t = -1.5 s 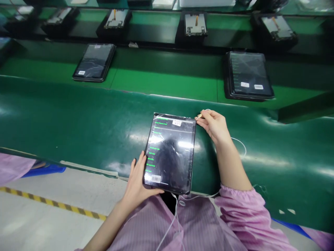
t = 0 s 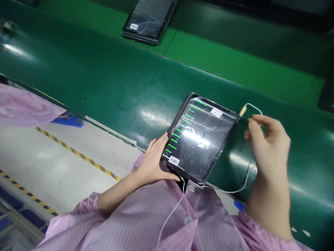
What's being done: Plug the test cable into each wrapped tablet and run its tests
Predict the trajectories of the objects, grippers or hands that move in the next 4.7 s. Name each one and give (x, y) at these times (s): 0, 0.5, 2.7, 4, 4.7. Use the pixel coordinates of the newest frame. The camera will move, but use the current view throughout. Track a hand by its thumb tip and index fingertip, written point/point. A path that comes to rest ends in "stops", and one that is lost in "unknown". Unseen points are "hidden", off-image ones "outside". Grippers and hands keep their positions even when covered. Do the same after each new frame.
white earphone test cable with yellow plug: (249, 166) (283, 159) hidden (233, 195) (235, 196)
left hand: (180, 180)/(170, 136) (177, 124)/(180, 119) (173, 148)/(176, 126) (170, 151)/(175, 129) (171, 154)/(173, 128)
right hand: (248, 121)/(251, 120) (186, 197)/(180, 197) unknown

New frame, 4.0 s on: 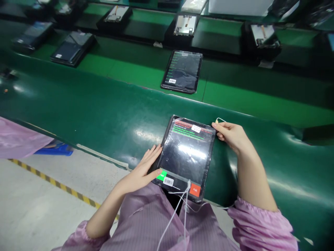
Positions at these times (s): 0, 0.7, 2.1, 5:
plastic-wrapped black tablet: (186, 157) (185, 158) (170, 158) (204, 78)
plastic-wrapped black tablet: (183, 71) (183, 71) (183, 71) (174, 161)
white earphone test cable with yellow plug: (224, 207) (226, 208) (236, 154) (259, 225)
left hand: (161, 169)/(163, 147) (162, 172)/(162, 146) (165, 177)/(159, 147) (147, 171)/(149, 175)
right hand: (210, 124)/(213, 129) (211, 124)/(214, 129) (199, 146)/(198, 152) (270, 168)/(264, 172)

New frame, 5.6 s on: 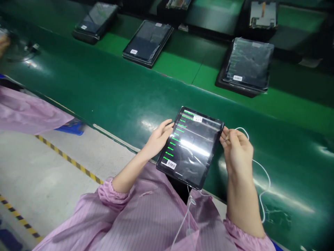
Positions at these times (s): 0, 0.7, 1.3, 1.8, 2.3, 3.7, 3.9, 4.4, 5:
plastic-wrapped black tablet: (191, 147) (191, 145) (194, 146) (194, 146) (194, 148) (196, 152) (197, 151) (199, 150) (199, 147)
white earphone test cable with yellow plug: (268, 178) (269, 178) (236, 110) (233, 109) (229, 114) (271, 175) (271, 174) (273, 174) (278, 170)
left hand: (172, 127)/(173, 120) (176, 133)/(171, 118) (176, 179)/(164, 142) (176, 180)/(165, 143) (175, 180)/(162, 143) (173, 171)/(165, 141) (170, 167)/(163, 140) (166, 151)/(160, 130) (166, 142)/(164, 130)
right hand: (232, 129)/(228, 133) (238, 119)/(240, 124) (225, 108)/(230, 113) (222, 110)/(226, 113) (219, 116)/(224, 120) (202, 211)/(195, 209) (212, 207)/(202, 199) (224, 198)/(218, 187) (230, 208)/(239, 200)

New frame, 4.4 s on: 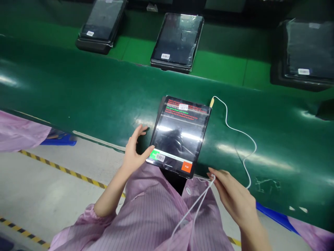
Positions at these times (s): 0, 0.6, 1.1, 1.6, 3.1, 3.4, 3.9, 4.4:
plastic-wrapped black tablet: (179, 137) (180, 134) (180, 132) (178, 135) (175, 133) (174, 132) (175, 134) (177, 134)
white earphone test cable with yellow plug: (255, 146) (256, 142) (255, 141) (241, 160) (218, 182) (235, 158) (236, 157) (237, 160)
left hand: (152, 145)/(142, 124) (150, 135)/(147, 123) (152, 136)/(152, 127) (154, 138)/(155, 129) (156, 143)/(157, 125) (155, 150)/(155, 125) (170, 176)/(154, 130) (169, 172)/(154, 131)
right hand: (213, 179)/(205, 170) (216, 188)/(219, 179) (215, 194)/(210, 189) (220, 136)/(214, 135) (197, 101)/(205, 104) (198, 102)/(205, 105) (200, 102)/(206, 103) (199, 100)/(203, 101)

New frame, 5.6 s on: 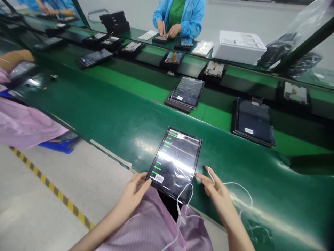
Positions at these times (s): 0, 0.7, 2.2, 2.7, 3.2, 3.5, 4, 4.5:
plastic-wrapped black tablet: (175, 164) (160, 152) (175, 86) stops
plastic-wrapped black tablet: (186, 91) (186, 91) (210, 97) (199, 130) (184, 158) stops
white earphone test cable with yellow plug: (249, 195) (182, 183) (182, 183) (200, 188) (219, 192) (231, 196) (255, 173) (250, 173)
left hand: (150, 179)/(149, 176) (138, 159)/(142, 158) (190, 111)/(191, 111) (174, 149)/(176, 142) (159, 183)/(156, 157) (170, 191)/(162, 157) (171, 192)/(163, 159) (165, 190)/(160, 162)
right hand: (202, 177)/(202, 169) (198, 135)/(195, 137) (210, 116)/(212, 126) unknown

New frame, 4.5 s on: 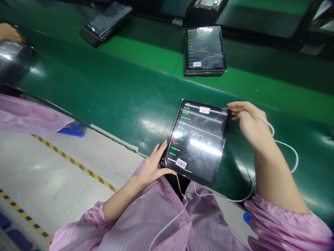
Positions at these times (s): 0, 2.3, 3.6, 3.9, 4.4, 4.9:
plastic-wrapped black tablet: (197, 141) (191, 142) (192, 143) (192, 144) (190, 149) (191, 148)
white earphone test cable with yellow plug: (296, 157) outside (238, 112) (239, 112) (253, 106) (295, 175)
left hand: (176, 172)/(168, 143) (154, 179)/(169, 181) (178, 176)/(166, 141) (177, 175)/(165, 141) (172, 173)/(157, 143) (174, 174)/(163, 140)
right hand: (238, 115)/(226, 107) (304, 139)/(313, 147) (230, 100)/(232, 105) (226, 102)/(230, 107) (228, 108)/(227, 111) (233, 110)/(226, 115)

